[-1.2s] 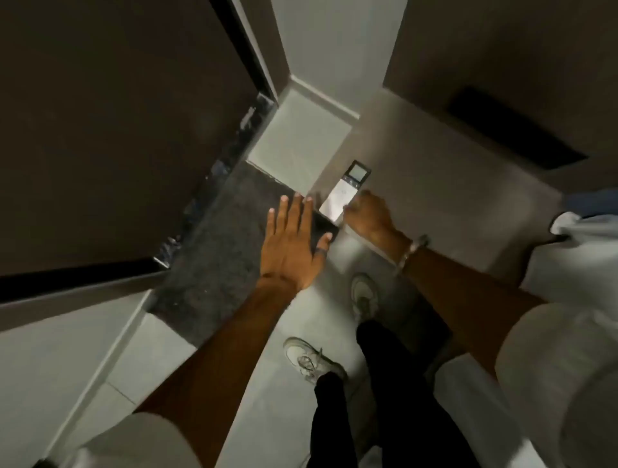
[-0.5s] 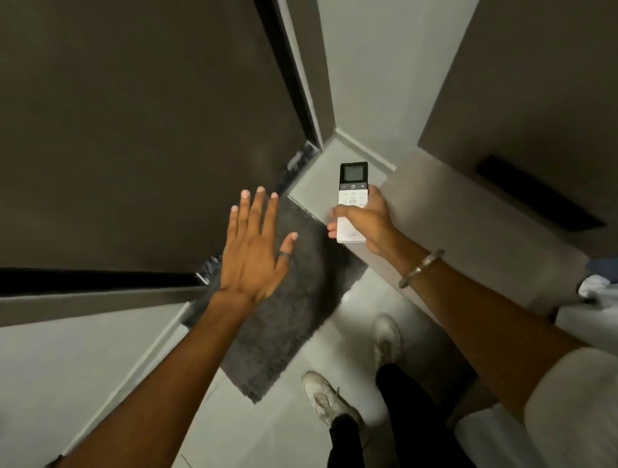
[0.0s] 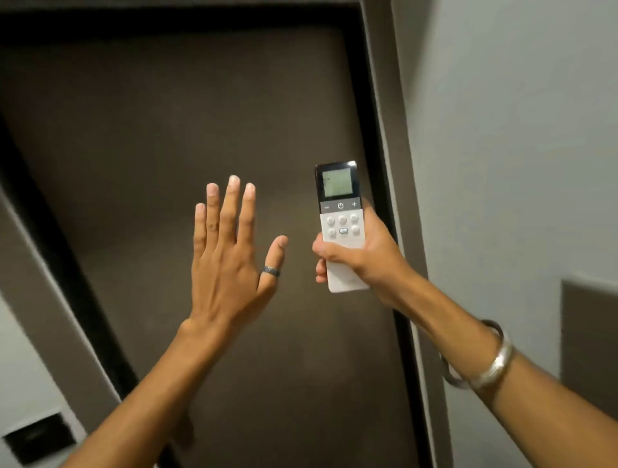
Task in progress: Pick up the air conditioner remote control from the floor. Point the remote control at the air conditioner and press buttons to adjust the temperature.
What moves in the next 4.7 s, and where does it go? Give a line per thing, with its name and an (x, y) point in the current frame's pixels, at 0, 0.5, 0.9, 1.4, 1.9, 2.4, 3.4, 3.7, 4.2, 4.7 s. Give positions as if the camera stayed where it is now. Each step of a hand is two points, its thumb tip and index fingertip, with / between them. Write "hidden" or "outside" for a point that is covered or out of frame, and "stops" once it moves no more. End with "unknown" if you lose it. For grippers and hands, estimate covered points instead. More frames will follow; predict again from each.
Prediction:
white and black remote control: (343, 228) (229, 128) (216, 126) (227, 120) (219, 126) (225, 122) (227, 142) (226, 145) (222, 140) (230, 143)
left hand: (276, 236)/(241, 186) (139, 147)/(66, 75) (126, 143)/(48, 68) (127, 145)/(49, 71) (127, 144)/(48, 70) (120, 137)/(27, 55) (124, 159)/(39, 83) (120, 158)/(37, 83) (121, 158)/(37, 81) (122, 155)/(37, 76)
right hand: (318, 250)/(333, 217) (190, 142)/(211, 111) (203, 111)/(195, 108) (213, 109)/(208, 107) (207, 108)/(198, 112) (206, 106)/(204, 109) (206, 97)/(205, 137) (223, 96)/(205, 141) (219, 92)/(199, 132) (225, 91)/(208, 135)

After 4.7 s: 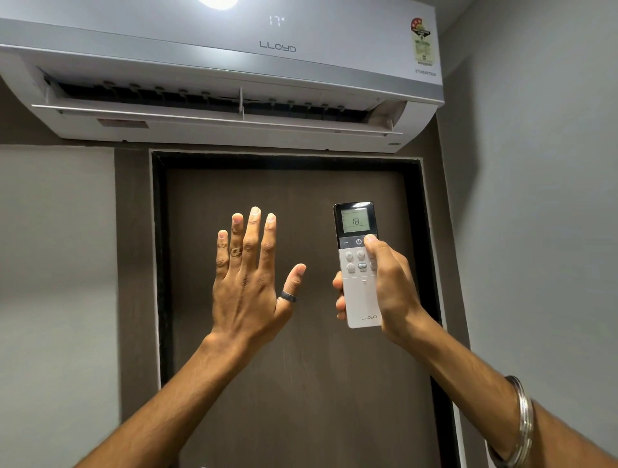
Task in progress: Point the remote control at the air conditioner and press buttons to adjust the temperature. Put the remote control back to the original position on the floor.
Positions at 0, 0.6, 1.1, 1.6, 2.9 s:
white and black remote control: (361, 265) (366, 266) (367, 266) (365, 265) outside
left hand: (297, 264)/(265, 217) (302, 267)/(270, 219) (302, 267)/(271, 220) (302, 263)/(269, 218) outside
right hand: (367, 237)/(344, 257) (372, 238)/(350, 260) (374, 237)/(352, 258) (351, 247)/(351, 257) outside

